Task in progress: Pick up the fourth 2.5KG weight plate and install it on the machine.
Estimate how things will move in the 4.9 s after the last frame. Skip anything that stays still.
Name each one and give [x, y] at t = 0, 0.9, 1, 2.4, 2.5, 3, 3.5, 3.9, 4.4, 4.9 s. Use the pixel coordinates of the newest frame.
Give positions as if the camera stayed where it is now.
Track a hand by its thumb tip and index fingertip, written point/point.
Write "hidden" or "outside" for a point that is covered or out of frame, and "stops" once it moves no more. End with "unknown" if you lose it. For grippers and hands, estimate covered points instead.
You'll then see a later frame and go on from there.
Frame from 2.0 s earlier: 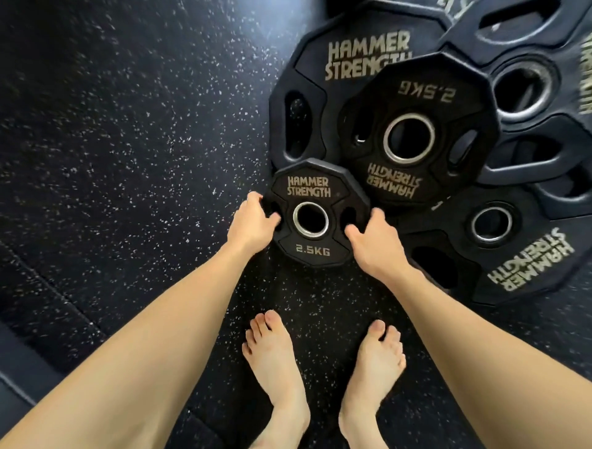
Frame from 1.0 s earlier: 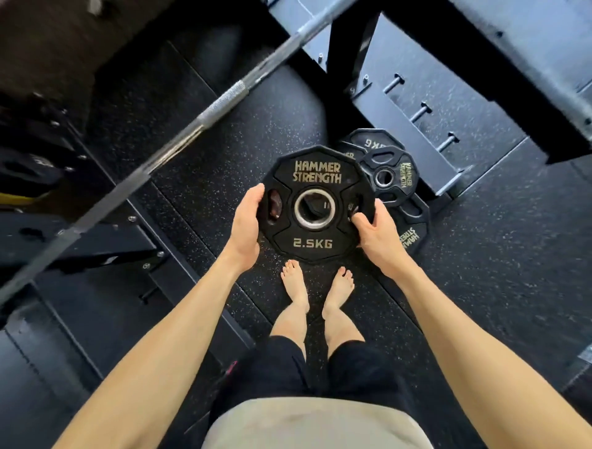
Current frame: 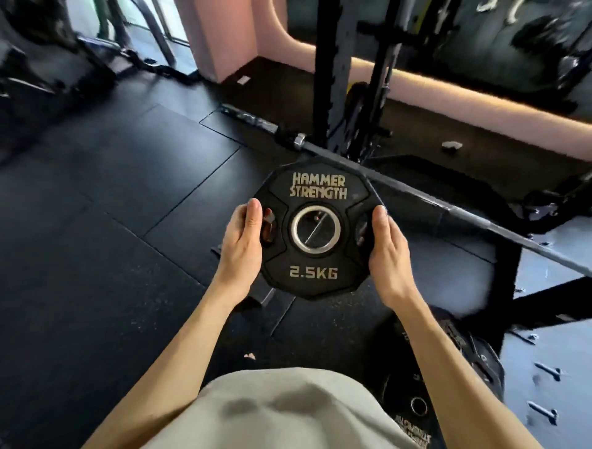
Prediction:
black 2.5KG weight plate: [315, 229] [12, 154] [20, 131] outside outside outside outside outside outside outside
left hand: [245, 200]/[266, 212] outside outside outside outside outside outside outside outside outside
right hand: [367, 203]/[349, 229] [46, 122]/[54, 153] [45, 96]/[52, 125] outside outside outside outside outside outside outside

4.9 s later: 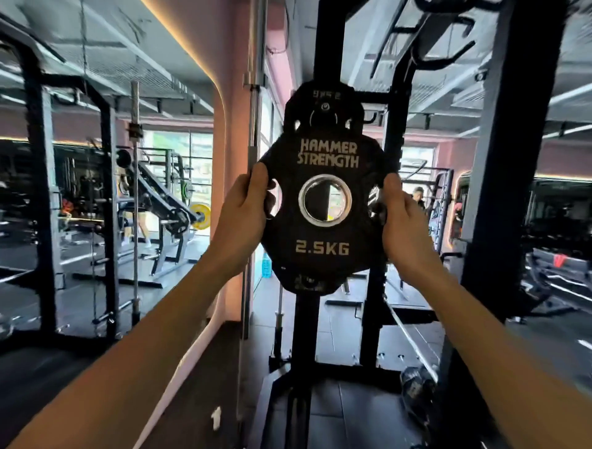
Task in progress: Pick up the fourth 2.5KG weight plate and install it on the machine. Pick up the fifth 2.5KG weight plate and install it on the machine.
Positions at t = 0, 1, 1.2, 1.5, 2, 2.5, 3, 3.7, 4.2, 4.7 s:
black 2.5KG weight plate: [325, 200] [324, 108] [323, 115] [323, 119] [323, 120] [324, 124] hidden hidden hidden hidden
left hand: [258, 165]/[277, 186] [287, 80]/[297, 95] [290, 91]/[298, 103] [291, 96]/[296, 108] [296, 113]/[290, 124] [280, 252]/[274, 255] outside outside outside unknown
right hand: [390, 174]/[374, 214] [365, 87]/[351, 116] [359, 94]/[349, 121] [360, 103]/[350, 129] [352, 124]/[352, 150] [351, 259]/[355, 273] outside outside unknown

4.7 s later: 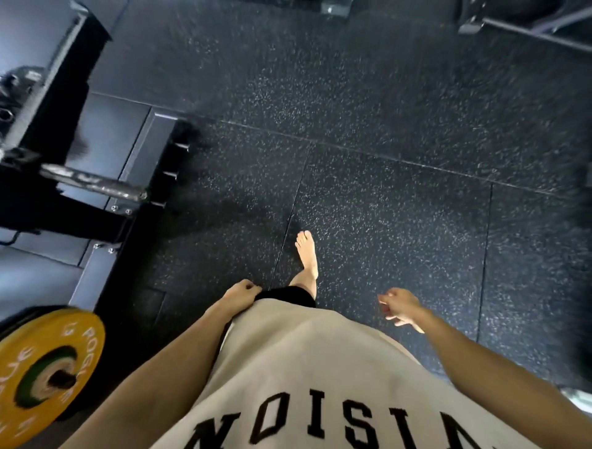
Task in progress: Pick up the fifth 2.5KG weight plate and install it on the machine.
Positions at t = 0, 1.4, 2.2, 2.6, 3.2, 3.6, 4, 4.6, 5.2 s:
black 2.5KG weight plate: hidden [1, 115] [1, 115] [1, 115] [1, 115] [1, 115] outside outside outside
left hand: [260, 283]/[258, 286] [168, 6]/[173, 19] outside outside outside outside outside outside outside
right hand: [380, 293]/[382, 299] outside outside outside outside outside outside outside outside

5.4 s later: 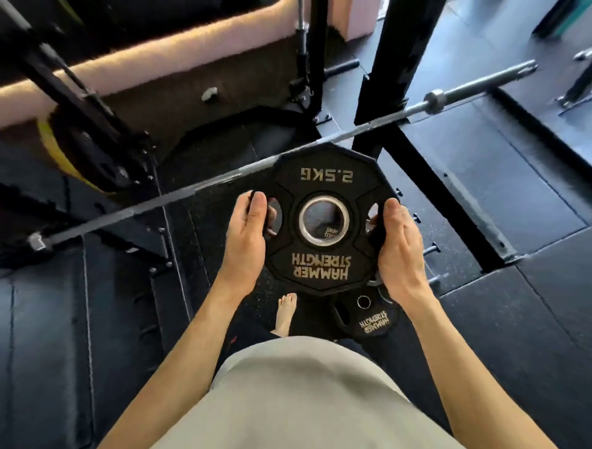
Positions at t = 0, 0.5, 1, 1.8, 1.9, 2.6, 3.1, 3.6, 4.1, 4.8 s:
black 2.5KG weight plate: [324, 220] outside hidden outside outside outside outside outside outside outside
left hand: [258, 199]/[273, 211] outside unknown
right hand: [389, 199]/[371, 226] [138, 417]/[162, 431] outside outside outside outside outside outside outside outside

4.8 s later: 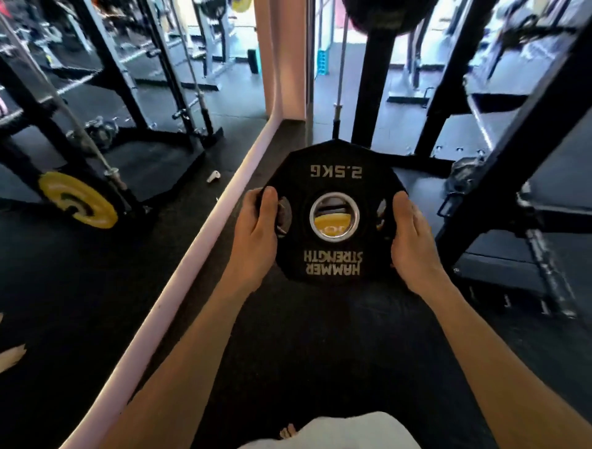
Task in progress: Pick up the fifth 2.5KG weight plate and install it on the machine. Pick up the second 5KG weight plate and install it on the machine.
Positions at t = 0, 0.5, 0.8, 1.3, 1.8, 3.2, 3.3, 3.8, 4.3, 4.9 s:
black 2.5KG weight plate: [334, 217] outside outside outside outside outside outside hidden hidden hidden
left hand: [272, 183]/[287, 191] outside outside outside outside outside outside [347, 83]/[341, 82] [313, 254]/[307, 253] [333, 348]/[328, 345]
right hand: [403, 188]/[379, 204] outside/[479, 0] outside outside outside outside outside [420, 87]/[426, 92] [378, 259]/[381, 265] [422, 427]/[416, 433]

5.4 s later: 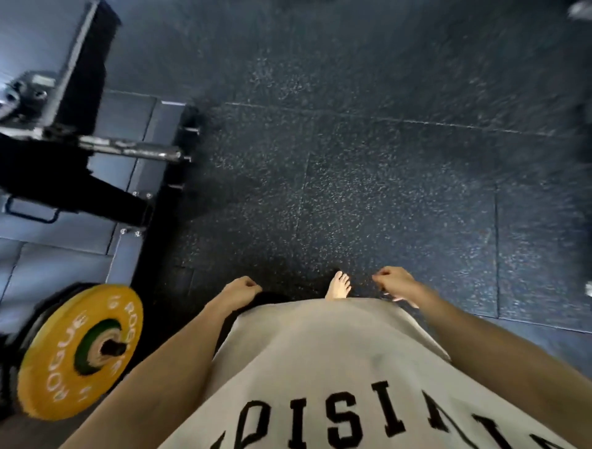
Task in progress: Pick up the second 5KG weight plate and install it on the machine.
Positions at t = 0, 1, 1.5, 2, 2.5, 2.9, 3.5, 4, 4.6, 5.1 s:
left hand: [261, 281]/[259, 282] [259, 49]/[257, 60] outside/[231, 8] outside outside outside outside outside outside outside
right hand: [375, 274]/[376, 280] [348, 30]/[350, 38] outside outside outside outside outside [3, 91]/[15, 93] outside outside

